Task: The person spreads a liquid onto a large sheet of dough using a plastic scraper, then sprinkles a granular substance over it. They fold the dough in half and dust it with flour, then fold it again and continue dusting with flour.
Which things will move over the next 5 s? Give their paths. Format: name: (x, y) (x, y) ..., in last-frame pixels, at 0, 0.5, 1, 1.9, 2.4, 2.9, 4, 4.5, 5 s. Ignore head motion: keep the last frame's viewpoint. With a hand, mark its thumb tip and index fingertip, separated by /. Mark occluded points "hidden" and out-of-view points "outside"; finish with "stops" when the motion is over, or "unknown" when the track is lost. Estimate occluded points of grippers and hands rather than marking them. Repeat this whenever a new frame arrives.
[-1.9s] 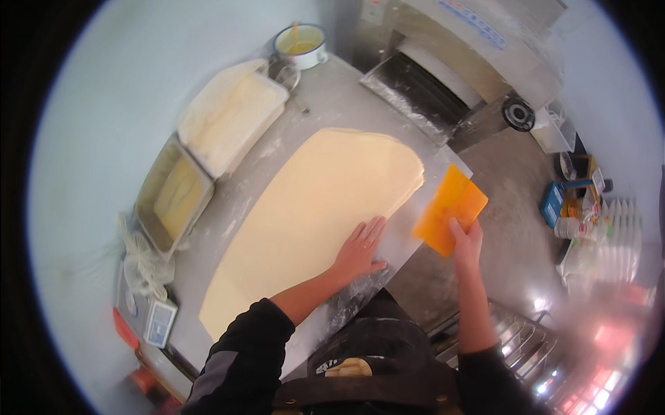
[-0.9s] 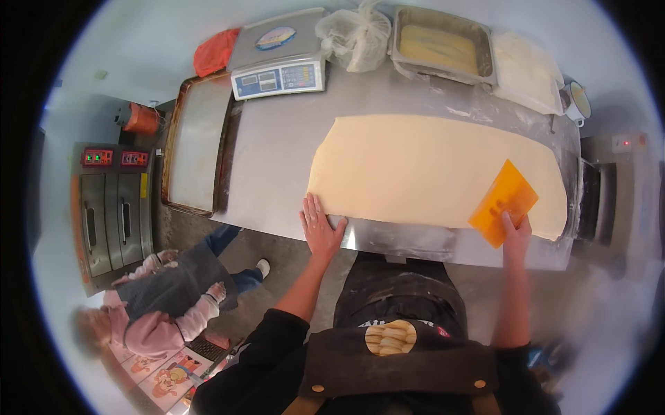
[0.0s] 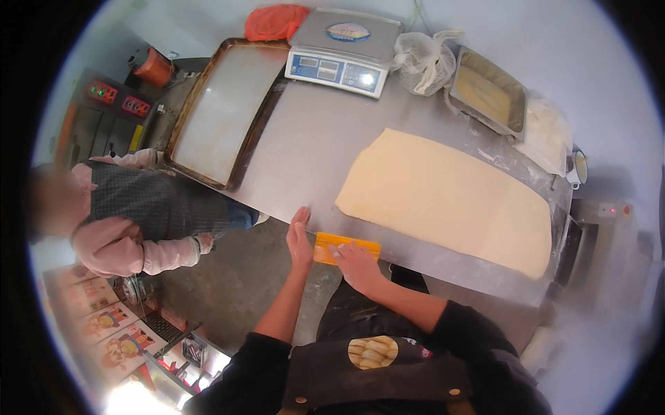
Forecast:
orange plastic scraper: (347, 249) (457, 240) (475, 246) (515, 273) (516, 283) (507, 255) (484, 233) (485, 225) (498, 242)
left hand: (298, 221)/(299, 206) (407, 242)/(383, 209) (374, 168)/(335, 157) (524, 216)/(519, 184) (520, 219)/(531, 195) (388, 148)/(369, 121) (376, 168)/(366, 136) (375, 228)/(344, 209) (409, 146)/(373, 131)
right hand: (345, 264)/(334, 248) (465, 259)/(462, 236) (482, 262)/(479, 243) (514, 286)/(518, 277) (514, 294)/(517, 290) (510, 269)/(510, 263) (489, 246)/(490, 240) (492, 237)/(492, 230) (503, 252)/(503, 245)

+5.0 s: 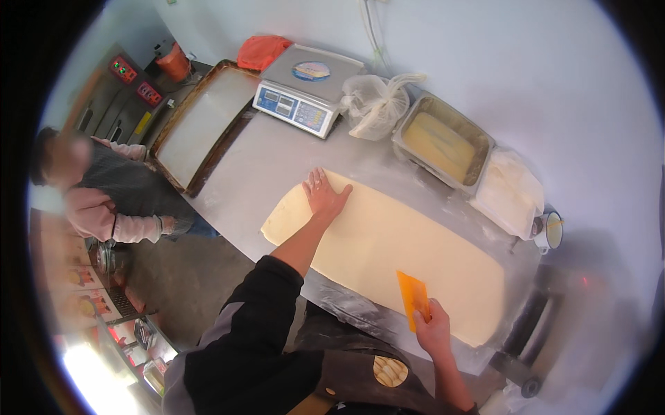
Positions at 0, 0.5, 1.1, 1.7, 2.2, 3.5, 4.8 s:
orange plastic scraper: (414, 300) (436, 260) (300, 183) (288, 225) (376, 240) (386, 239) (430, 183)
left hand: (350, 188)/(319, 169) (315, 231)/(298, 200) (252, 279)/(234, 261) (252, 293)/(241, 280) (256, 293)/(249, 282) (271, 326)/(264, 316) (264, 343)/(266, 342)
right hand: (417, 312)/(420, 305) (436, 274)/(441, 258) (305, 197)/(307, 185) (291, 245)/(291, 223) (373, 245)/(383, 235) (400, 253)/(394, 242) (428, 199)/(429, 176)

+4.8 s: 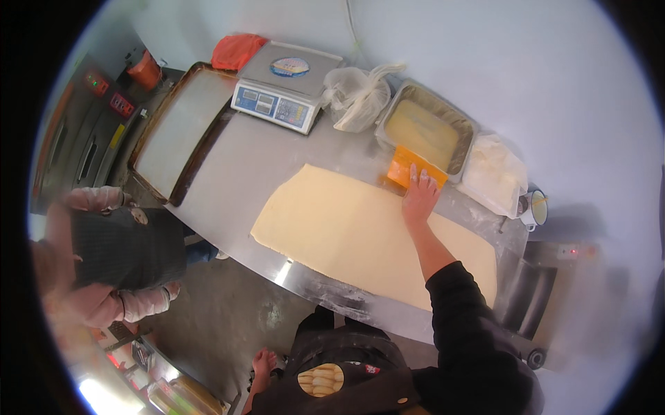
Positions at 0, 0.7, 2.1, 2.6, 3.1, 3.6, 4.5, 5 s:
orange plastic scraper: (417, 171) (373, 189) (307, 262) (387, 214) (466, 254) (472, 306) (463, 194) (414, 160)
left hand: (266, 349)/(267, 347) (272, 349)/(274, 349) (272, 344)/(274, 344) (281, 356)/(283, 360) (284, 333)/(282, 335) (287, 312)/(286, 314) (267, 340)/(270, 344) (280, 350)/(281, 353)
right hand: (416, 186)/(415, 164) (377, 204)/(378, 198) (327, 268)/(316, 262) (393, 219)/(387, 218) (470, 260)/(463, 258) (473, 314)/(469, 307) (471, 194)/(463, 181) (406, 170)/(410, 147)

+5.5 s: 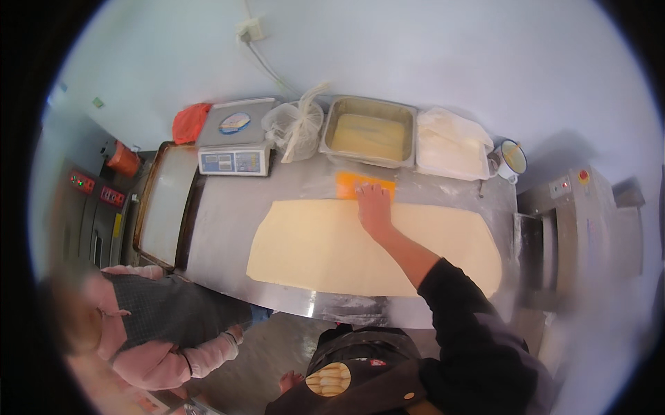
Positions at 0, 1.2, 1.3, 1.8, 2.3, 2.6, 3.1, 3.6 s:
orange plastic scraper: (365, 188) (448, 271) (470, 258) (452, 220) (445, 256) (439, 271) (448, 240) (440, 278)
left hand: (298, 368)/(299, 370) (274, 334)/(275, 335) (274, 339)/(274, 340) (270, 358)/(269, 356) (283, 353)/(282, 351) (278, 343)/(280, 344) (272, 351)/(273, 352) (275, 344)/(276, 347)
right hand: (364, 201)/(357, 182) (450, 269)/(456, 265) (471, 255)/(478, 250) (455, 229)/(457, 220) (451, 267)/(451, 258) (445, 281)/(446, 272) (454, 252)/(453, 242) (447, 293)/(446, 283)

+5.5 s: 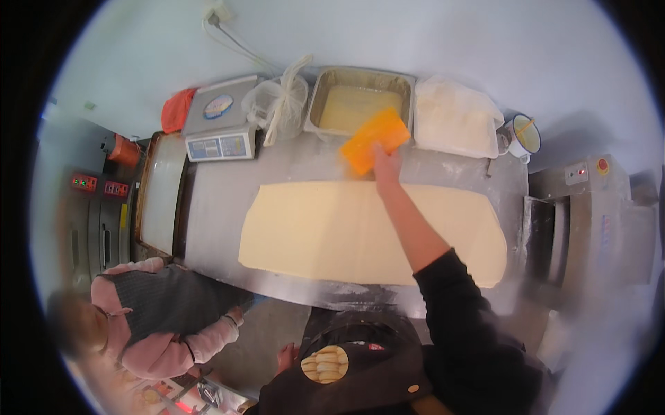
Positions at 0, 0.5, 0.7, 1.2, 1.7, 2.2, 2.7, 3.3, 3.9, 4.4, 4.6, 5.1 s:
orange plastic scraper: (375, 141) (475, 205) (443, 195) (431, 283) (399, 185) (399, 294) (377, 188) (332, 186) (307, 170) (248, 253) (297, 209) (318, 266)
left hand: (292, 342)/(295, 343) (277, 333)/(279, 334) (264, 332)/(266, 333) (266, 333)/(268, 334) (267, 338)/(266, 337) (265, 331)/(264, 335) (266, 347)/(262, 347) (267, 348)/(264, 347) (258, 338)/(261, 342) (262, 336)/(264, 341) (258, 335)/(261, 339) (259, 334)/(258, 332)
right hand: (376, 144)/(377, 140) (468, 214)/(473, 208) (459, 205)/(452, 193) (437, 294)/(431, 287) (417, 189)/(406, 182) (416, 299)/(409, 289) (390, 198)/(387, 189) (347, 197)/(344, 191) (316, 182)/(316, 177) (260, 260)/(253, 252) (306, 222)/(304, 209) (331, 283)/(325, 270)

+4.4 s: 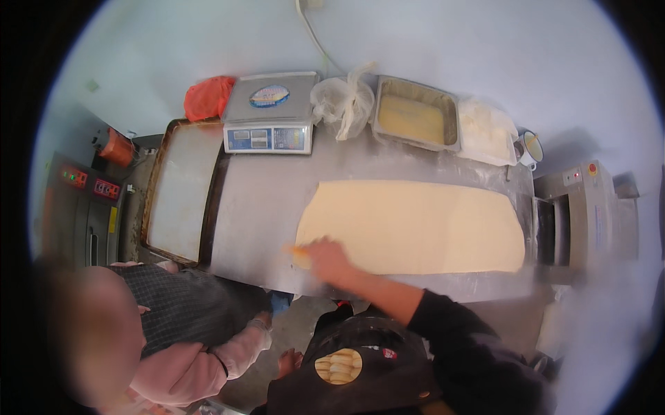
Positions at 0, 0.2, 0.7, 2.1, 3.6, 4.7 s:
orange plastic scraper: (301, 253) (358, 206) (381, 261) (486, 263) (440, 128) (400, 147)
left hand: (295, 348)/(297, 353) (289, 348)/(293, 352) (291, 345)/(289, 344) (320, 316)/(318, 319) (304, 315)/(305, 315) (305, 318)/(305, 316)
right hand: (317, 259)/(306, 252) (368, 218)/(364, 206) (395, 276)/(387, 265) (483, 275)/(483, 261) (442, 143)/(447, 132) (402, 145)/(400, 144)

